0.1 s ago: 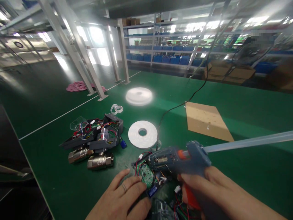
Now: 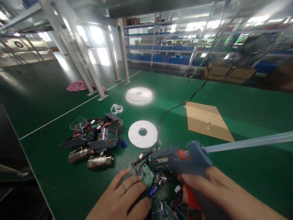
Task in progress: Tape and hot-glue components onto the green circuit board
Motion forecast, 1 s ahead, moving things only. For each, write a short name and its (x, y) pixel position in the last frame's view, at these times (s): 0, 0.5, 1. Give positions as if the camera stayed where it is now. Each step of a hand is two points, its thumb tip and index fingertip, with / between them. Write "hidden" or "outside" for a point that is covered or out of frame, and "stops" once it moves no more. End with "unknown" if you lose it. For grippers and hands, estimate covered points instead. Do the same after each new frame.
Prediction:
left hand: (153, 210)/(151, 192) (145, 204)/(148, 202) (144, 203)/(149, 202)
right hand: (182, 170)/(178, 174) (182, 170)/(183, 182) (185, 175)/(184, 181)

